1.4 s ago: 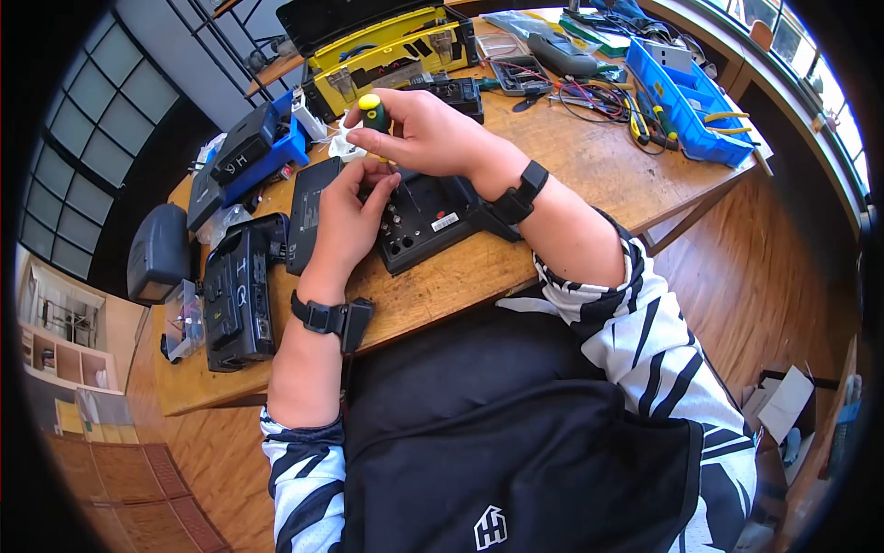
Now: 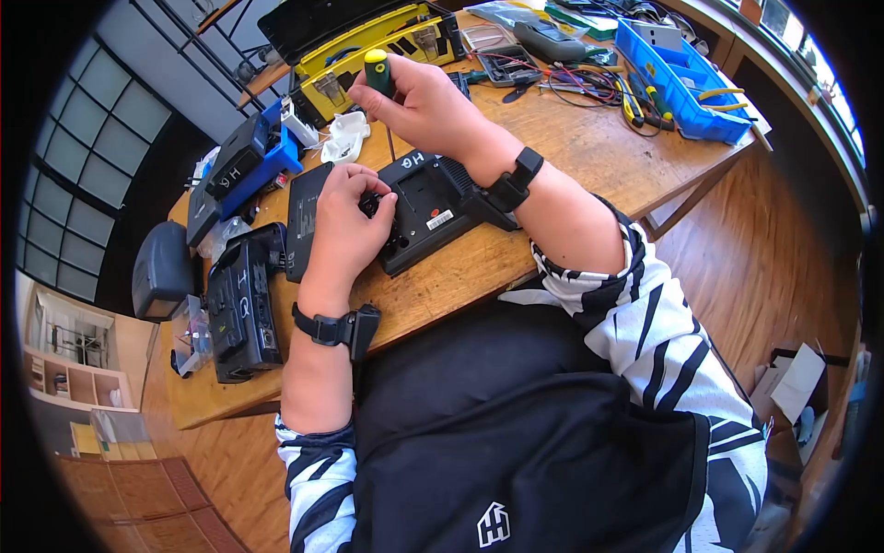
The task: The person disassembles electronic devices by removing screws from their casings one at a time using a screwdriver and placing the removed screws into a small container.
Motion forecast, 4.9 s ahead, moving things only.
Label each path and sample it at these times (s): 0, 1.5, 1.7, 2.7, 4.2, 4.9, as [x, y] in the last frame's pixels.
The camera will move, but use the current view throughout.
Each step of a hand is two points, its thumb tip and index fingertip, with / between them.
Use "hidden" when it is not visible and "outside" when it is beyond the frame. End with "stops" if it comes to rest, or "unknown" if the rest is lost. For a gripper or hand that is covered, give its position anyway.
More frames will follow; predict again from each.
green and yellow screwdriver: [383, 91] [389, 80] [393, 77] [400, 90] [400, 97] [413, 112]
left hand: [390, 198]/[382, 192] [334, 150]/[328, 144] [332, 142]/[327, 136] [423, 152]/[423, 143] [430, 151]/[431, 145] [430, 149]/[421, 152]
right hand: [353, 99]/[363, 90] [363, 85]/[379, 80] [364, 80]/[396, 85] [372, 99]/[401, 94] [386, 105]/[388, 100] [387, 77]/[386, 80]

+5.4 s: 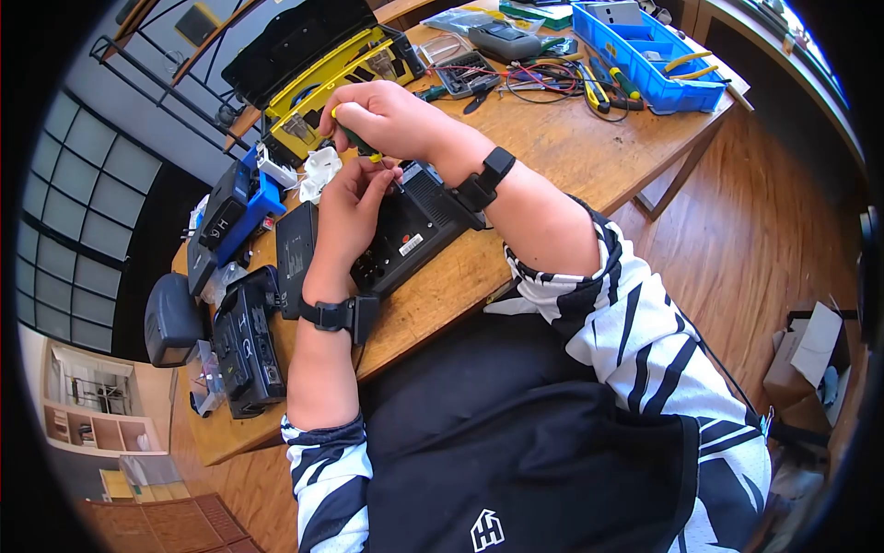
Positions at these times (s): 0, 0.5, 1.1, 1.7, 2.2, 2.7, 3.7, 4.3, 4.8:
green and yellow screwdriver: [365, 147] [361, 136] [355, 129] [354, 130] [350, 134] [352, 132] [361, 103] [373, 86] [375, 83]
left hand: [390, 172]/[391, 167] [395, 171]/[393, 168] [398, 171]/[391, 166] [401, 167]/[389, 158] [393, 175]/[378, 159] [397, 170]/[381, 155] [400, 189]/[394, 186] [316, 171]/[313, 173] [306, 170]/[306, 161]
right hand: [335, 113]/[326, 131] [323, 129]/[333, 132] [325, 139]/[334, 134] [324, 147]/[338, 134] [329, 151]/[342, 135] [328, 152]/[343, 135] [324, 105]/[345, 107] [338, 80]/[357, 87] [336, 77]/[358, 83]

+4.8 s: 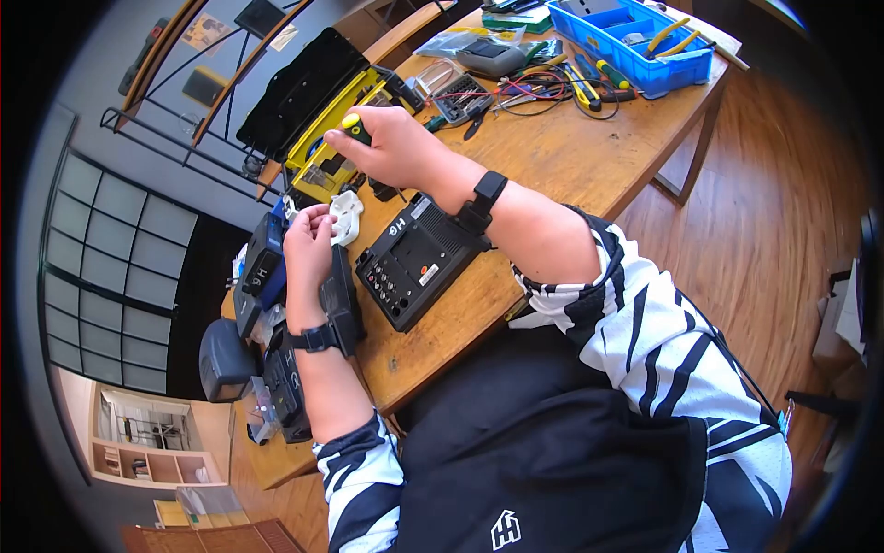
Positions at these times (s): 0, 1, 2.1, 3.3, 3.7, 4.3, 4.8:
green and yellow screwdriver: [363, 137] [358, 255] [362, 273] [344, 257] stops
left hand: [327, 217]/[327, 208] [394, 284]/[391, 280] [392, 291]/[388, 286] [405, 288]/[394, 268] [405, 287]/[397, 269] [396, 289]/[388, 260] [395, 294]/[381, 256]
right hand: [327, 140]/[350, 138] [315, 255]/[328, 246] [327, 268]/[345, 282] [324, 295]/[324, 272] [331, 297]/[329, 274] [335, 299]/[339, 278] [334, 296]/[331, 273]

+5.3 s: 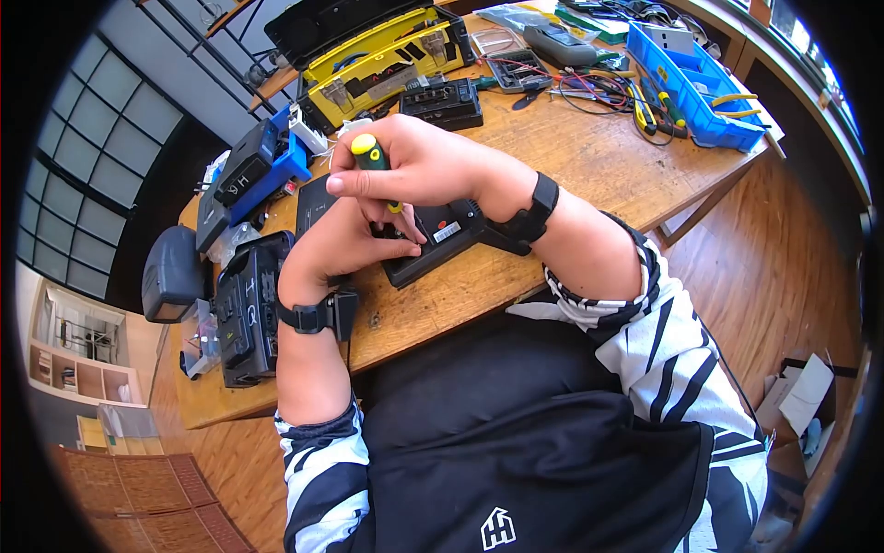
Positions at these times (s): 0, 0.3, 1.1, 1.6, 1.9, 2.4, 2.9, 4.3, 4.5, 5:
green and yellow screwdriver: [378, 169] [403, 135] [431, 102] [429, 86] [429, 147] [436, 163] [441, 164] stops
left hand: [413, 253]/[414, 237] [419, 245]/[415, 238] [351, 137]/[345, 140] [384, 142]/[382, 137] [459, 196]/[463, 181] [461, 205]/[460, 206] stops
right hand: [335, 195]/[347, 192] [356, 91]/[360, 116] [398, 38]/[395, 67] [384, 47]/[393, 79] [353, 127]/[392, 145] [356, 132]/[389, 154] [355, 131]/[397, 156] [364, 96]/[409, 153] [364, 98]/[411, 155] [362, 105]/[406, 153]

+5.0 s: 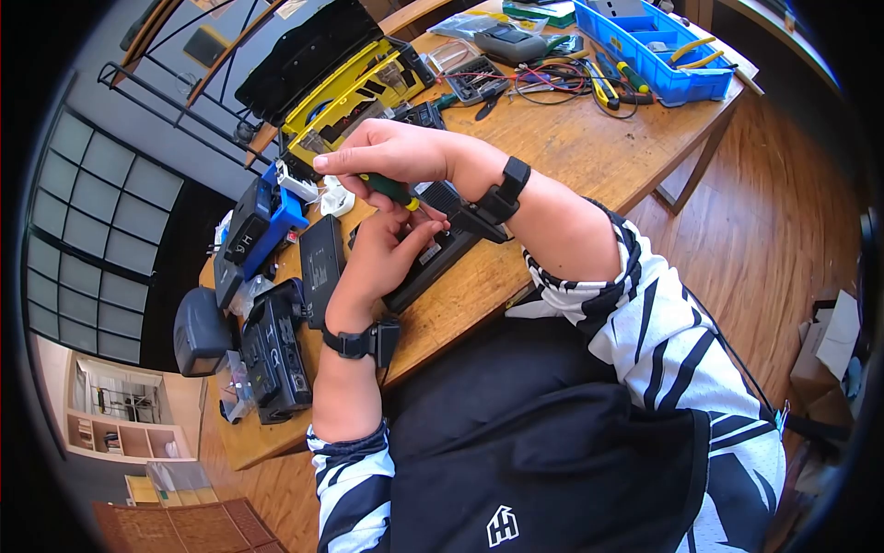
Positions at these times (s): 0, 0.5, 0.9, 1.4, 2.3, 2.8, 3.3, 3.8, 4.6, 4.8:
left hand: [435, 226]/[440, 225] [439, 227]/[435, 223] [439, 225]/[433, 221] [438, 225]/[428, 212] [442, 226]/[430, 214] [446, 230]/[437, 218] [445, 231]/[437, 218] [440, 225]/[424, 200] [441, 226]/[425, 203] [444, 231]/[429, 211]
right hand: [315, 165]/[367, 195] [314, 182]/[369, 200] [314, 185]/[371, 204] [315, 189]/[369, 206] [314, 191]/[370, 209] [314, 194]/[368, 211] [313, 194]/[367, 212] [315, 167]/[370, 210] [324, 193]/[369, 205] [330, 213]/[372, 210]

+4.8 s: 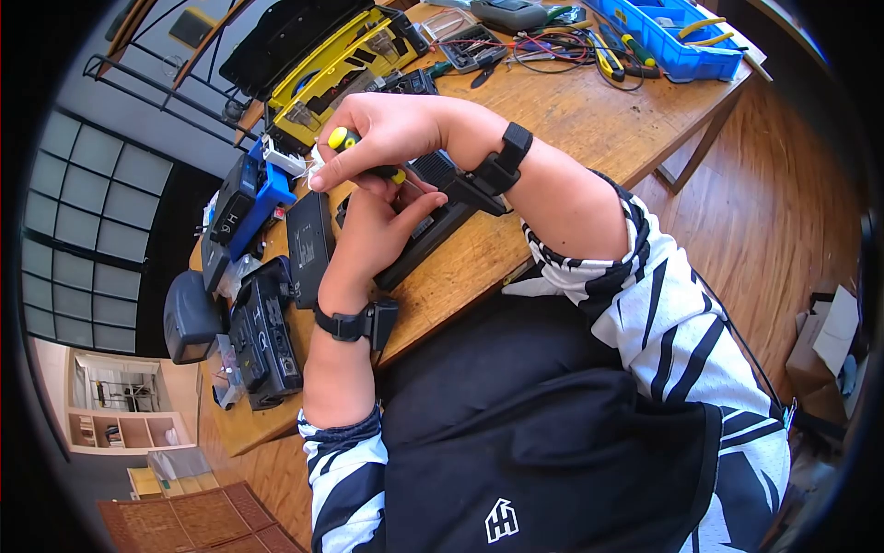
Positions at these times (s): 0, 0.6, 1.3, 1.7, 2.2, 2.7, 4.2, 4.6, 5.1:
green and yellow screwdriver: [385, 170] [381, 143] [395, 93] [415, 69] [415, 71] [412, 75] stops
left hand: [436, 203]/[420, 182] [439, 206]/[431, 205] [443, 202]/[427, 201] [438, 202]/[426, 196] [433, 213]/[425, 207] [435, 213]/[426, 207] [433, 211]/[430, 200] stops
right hand: [310, 186]/[357, 182] [299, 123]/[345, 147] [359, 27]/[372, 64] outside/[407, 33] [405, 3]/[410, 32] [399, 7]/[408, 37] [397, 12]/[399, 43] stops

